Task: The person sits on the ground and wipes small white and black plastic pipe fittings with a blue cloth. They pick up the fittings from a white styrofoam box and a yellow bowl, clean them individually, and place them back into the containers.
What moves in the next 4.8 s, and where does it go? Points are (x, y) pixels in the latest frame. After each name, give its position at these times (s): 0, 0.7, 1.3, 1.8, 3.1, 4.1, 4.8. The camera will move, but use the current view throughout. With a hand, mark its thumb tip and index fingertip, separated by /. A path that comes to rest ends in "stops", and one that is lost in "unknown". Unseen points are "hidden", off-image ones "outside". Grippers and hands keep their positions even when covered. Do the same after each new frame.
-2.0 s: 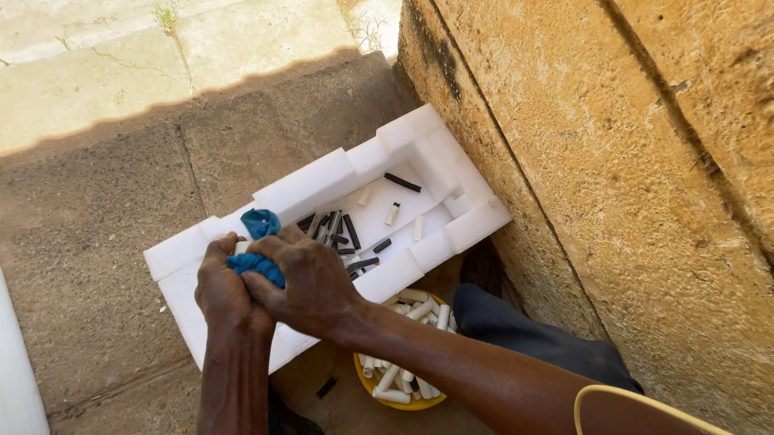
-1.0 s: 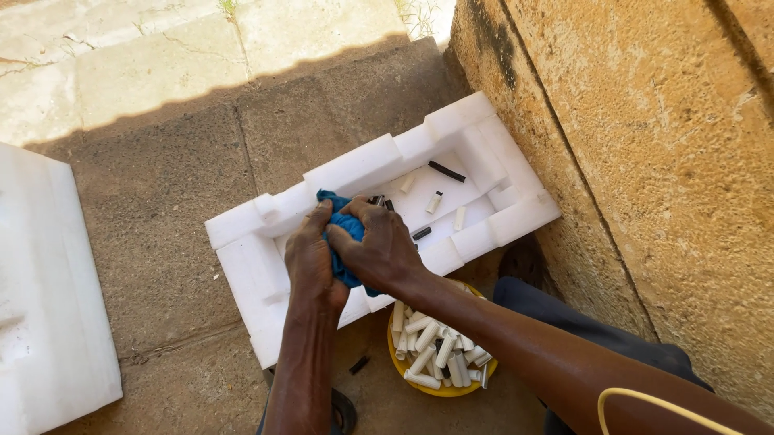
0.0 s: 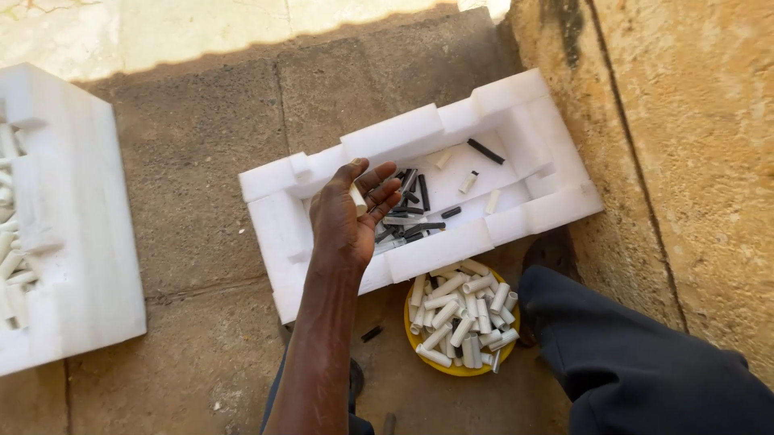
blue cloth: hidden (377, 199) (401, 223) (401, 244) (514, 121) (553, 130) (544, 133)
white plastic tube fitting: (356, 199) (367, 198) (377, 197) (371, 199) hidden hidden hidden
left hand: (363, 164)/(370, 163) (368, 173)/(381, 165) (374, 175)/(387, 144) (379, 158)/(401, 161) (465, 287)/(456, 281) (385, 196)/(392, 213) (418, 211)/(402, 223)

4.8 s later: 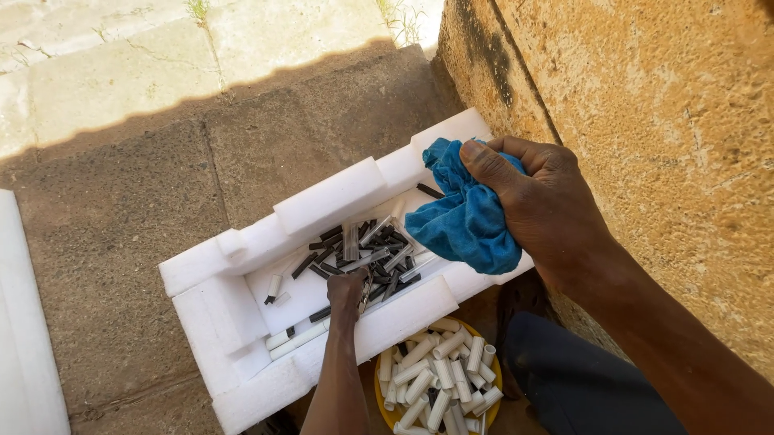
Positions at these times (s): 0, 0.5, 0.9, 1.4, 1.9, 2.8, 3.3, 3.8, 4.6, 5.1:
blue cloth: (464, 211) (465, 215) (462, 219) (437, 230) (372, 294) (389, 279) (338, 256) (360, 265) (366, 284) (359, 269)
white ribbed tube fitting: hidden hidden hidden (359, 249) (325, 256) (342, 246) (346, 257) (350, 268) (350, 274) (357, 289)
cream ribbed tube fitting: hidden (377, 269) (385, 256) (313, 242) (238, 289) (302, 284) (309, 295) (301, 292) (314, 295) (316, 286)
left hand: (366, 267)/(352, 280) (373, 246)/(370, 254) (410, 262)/(396, 255) (351, 257)/(342, 233) (300, 285)/(277, 243) (358, 272)/(361, 264) (354, 288)/(357, 312) (358, 269)/(356, 289) (384, 294)/(333, 231) (374, 293)/(321, 242)
right hand: (465, 148)/(465, 177) (462, 150)/(454, 176) (459, 153)/(451, 179) (422, 171)/(423, 199) (335, 258)/(326, 238) (343, 227)/(344, 217) (301, 258)/(323, 247) (316, 262)/(331, 266) (329, 206)/(356, 261) (290, 273)/(332, 274)

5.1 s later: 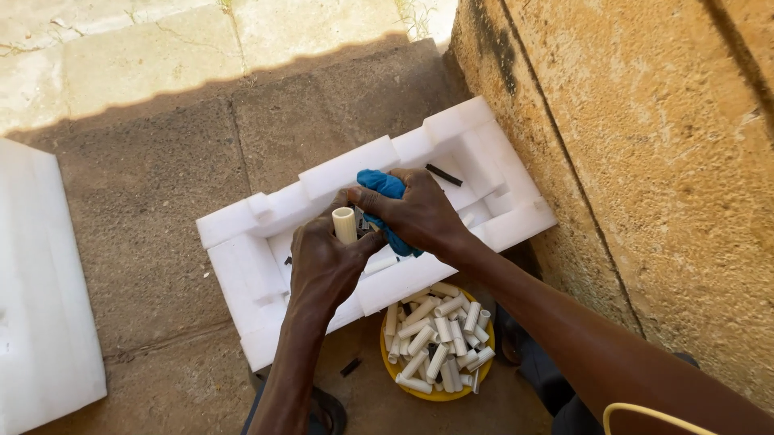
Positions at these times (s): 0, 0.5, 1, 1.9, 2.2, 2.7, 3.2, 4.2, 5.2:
blue cloth: (385, 205) (411, 240) (449, 332) (397, 246) (398, 234) (414, 179) (384, 231) (386, 207) (412, 195)
white ribbed tube fitting: (381, 223) (385, 236) (388, 266) (393, 310) (393, 310) (393, 310) (393, 310) (393, 310) hidden
cream ribbed tube fitting: (345, 226) (362, 244) (329, 235) (341, 228) (324, 230) (331, 226) (321, 228) (348, 237) (396, 264)
left hand: (393, 232)/(349, 193) (404, 261)/(369, 212) (364, 228)/(367, 210) (374, 218)/(372, 212) (361, 216)/(359, 207) (374, 210)/(366, 205) (363, 210)/(364, 213) (390, 222)/(388, 221) (431, 269)/(409, 293)
right hand: (334, 202)/(362, 211) (362, 241)/(388, 242) (429, 325)/(449, 322) (373, 249)/(367, 220) (365, 220)/(363, 212) (386, 146)/(395, 172) (348, 192)/(366, 216) (365, 166)/(385, 208) (404, 141)/(410, 168)

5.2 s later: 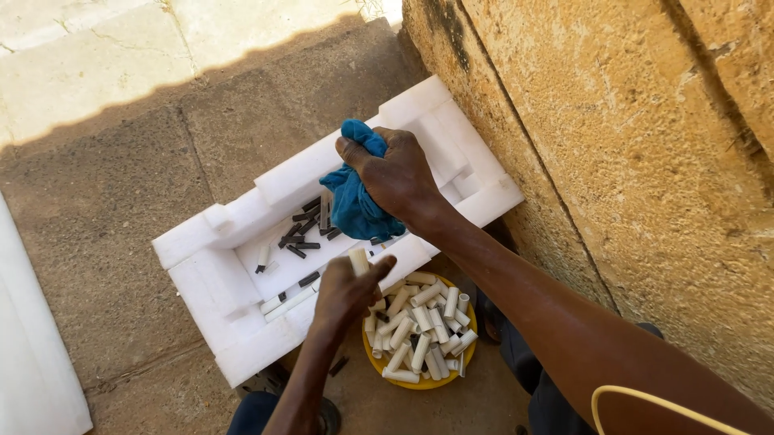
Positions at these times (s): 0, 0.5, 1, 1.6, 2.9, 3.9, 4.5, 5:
blue cloth: (358, 193) (334, 227) (329, 233) (339, 209) (353, 173) (341, 197) (355, 178) (350, 195)
cream ribbed tube fitting: (360, 262) (306, 227) (295, 234) (297, 214) (303, 235) hidden hidden (304, 373)
white ribbed tube fitting: hidden hidden hidden hidden hidden hidden (323, 255) (288, 256)
left hand: (396, 264)/(378, 289) (352, 257)/(343, 247) (342, 251)/(301, 210) (335, 233)/(292, 196) (330, 253)/(293, 209) (427, 347)/(397, 333) (317, 244)/(333, 222) (310, 250)/(311, 233)
right hand: (341, 138)/(352, 165) (293, 212)/(306, 216) (279, 217)/(302, 225) (304, 156)/(315, 191) (329, 163)/(329, 162) (312, 176)/(325, 182) (326, 155)/(342, 167) (308, 174)/(329, 186)

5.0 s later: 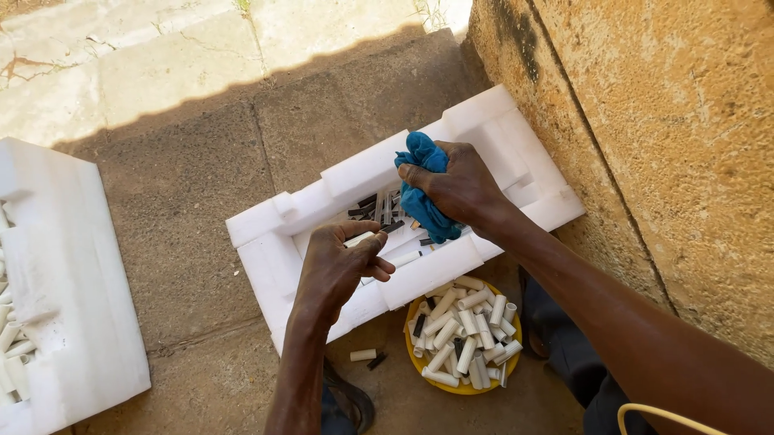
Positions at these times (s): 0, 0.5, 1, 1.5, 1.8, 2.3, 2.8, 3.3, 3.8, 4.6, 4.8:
blue cloth: (426, 187) (423, 222) (401, 239) (406, 232) (417, 211) (427, 227) (394, 228) (420, 203) (416, 207) (429, 178) (430, 186)
white ribbed tube fitting: (359, 240) (356, 223) (350, 233) (360, 231) (384, 207) (400, 233) (376, 219) (396, 194) (393, 186) (409, 159) (406, 168)
black plastic insert: hidden (374, 212) (369, 216) (365, 219) (363, 220) (378, 314) (382, 278) (388, 230) (334, 214) (398, 260) (397, 275)
left hand: (382, 237)/(380, 222) (377, 236)/(364, 188) (370, 241)/(366, 192) (389, 221)/(383, 192) (370, 229)/(369, 209) (371, 312)/(378, 301) (395, 244)/(394, 237) (398, 237)/(402, 214) (333, 216)/(333, 197) (388, 263)/(403, 242) (385, 319)/(395, 309)
right hand: (390, 165)/(407, 177) (374, 199)/(395, 212) (361, 229)/(363, 223) (363, 215)/(381, 221) (388, 189)/(411, 198) (388, 211)/(403, 219) (382, 207)/(395, 226) (402, 178)/(413, 194) (398, 167)/(415, 189) (413, 141)/(435, 159) (406, 147)/(424, 161)

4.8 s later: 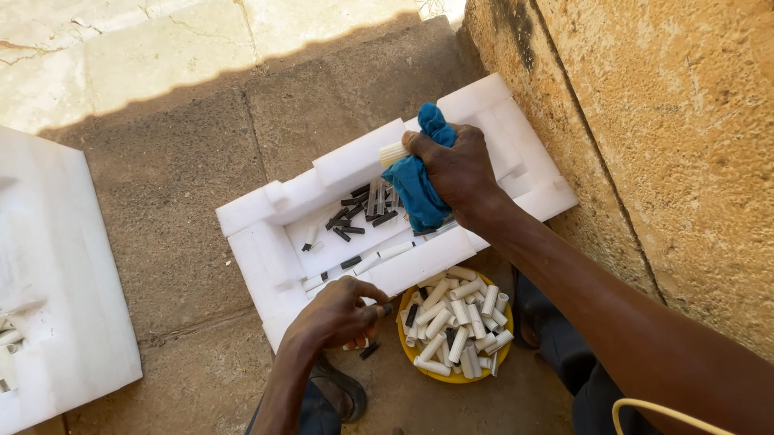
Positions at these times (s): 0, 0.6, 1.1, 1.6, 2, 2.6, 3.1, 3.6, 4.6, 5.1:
blue cloth: (420, 175) (400, 216) (378, 218) (381, 210) (417, 167) (435, 151) (485, 152) (468, 153) (451, 167) (452, 166)
white ribbed tube fitting: (393, 155) (351, 218) (364, 195) (391, 159) (364, 218) (400, 299) (384, 289) stops
black plastic insert: (386, 266) (385, 306) (385, 306) (385, 306) (385, 306) hidden hidden hidden hidden hidden
left hand: (375, 310)/(385, 301) (387, 224)/(370, 176) (374, 222)/(359, 187) (392, 194)/(367, 161) (379, 244)/(357, 230) (383, 333)/(382, 298) (341, 272)/(333, 280) (370, 262)/(350, 272) (375, 264)/(358, 268) (384, 255)/(365, 267)
right hand: (396, 135)/(414, 149) (354, 207)/(370, 203) (350, 189)/(373, 204) (350, 157)/(355, 182) (379, 152)/(398, 156) (402, 136)/(422, 147) (449, 143)/(451, 122) (434, 144)/(468, 160) (417, 158)/(417, 155) (416, 157)/(420, 158)

